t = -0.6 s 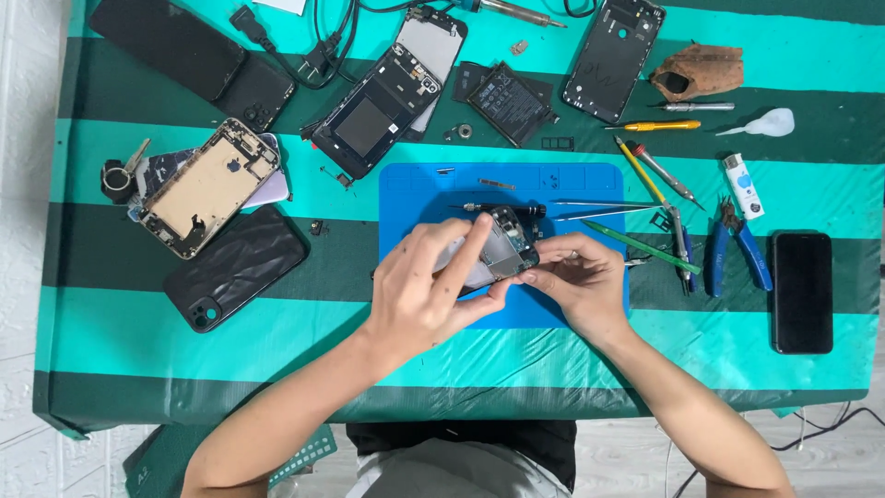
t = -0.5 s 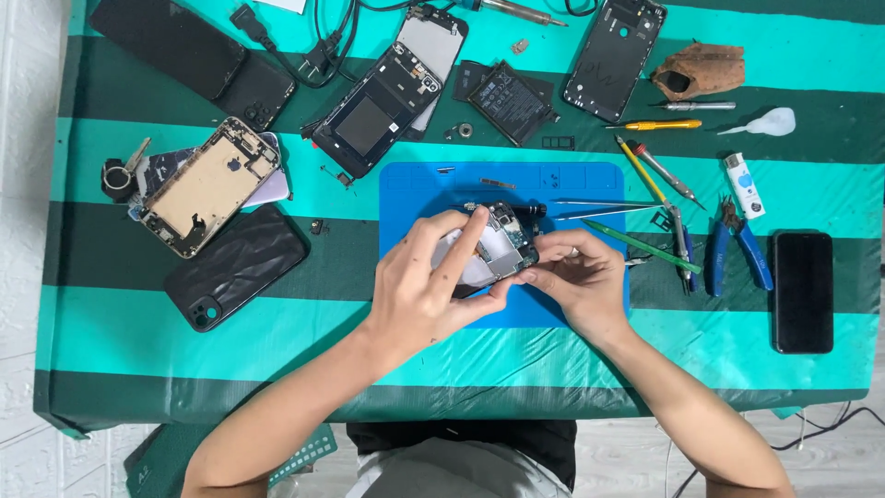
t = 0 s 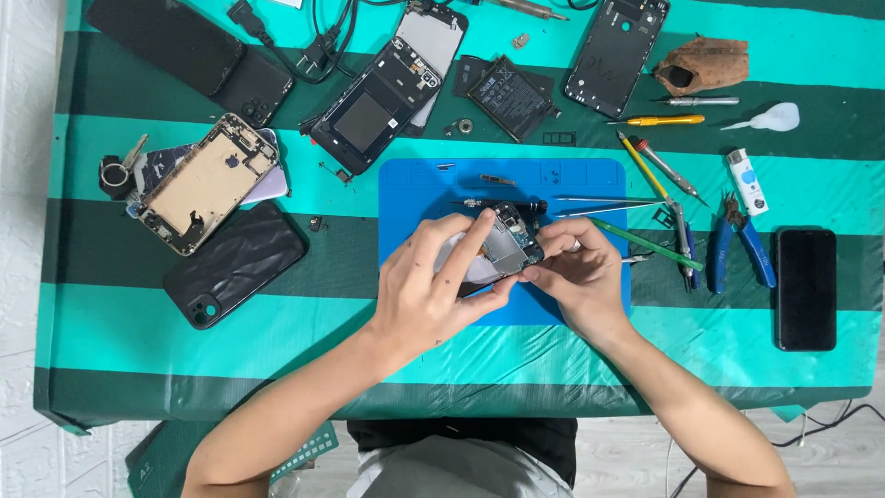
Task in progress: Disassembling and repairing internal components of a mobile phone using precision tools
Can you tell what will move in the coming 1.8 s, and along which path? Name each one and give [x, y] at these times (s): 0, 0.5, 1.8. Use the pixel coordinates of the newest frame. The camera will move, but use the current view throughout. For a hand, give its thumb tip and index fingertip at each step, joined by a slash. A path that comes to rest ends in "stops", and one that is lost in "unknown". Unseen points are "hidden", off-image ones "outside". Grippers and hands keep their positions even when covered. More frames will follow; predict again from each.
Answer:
left hand: [507, 267]/[493, 217] [502, 268]/[497, 234] [506, 268]/[500, 240]

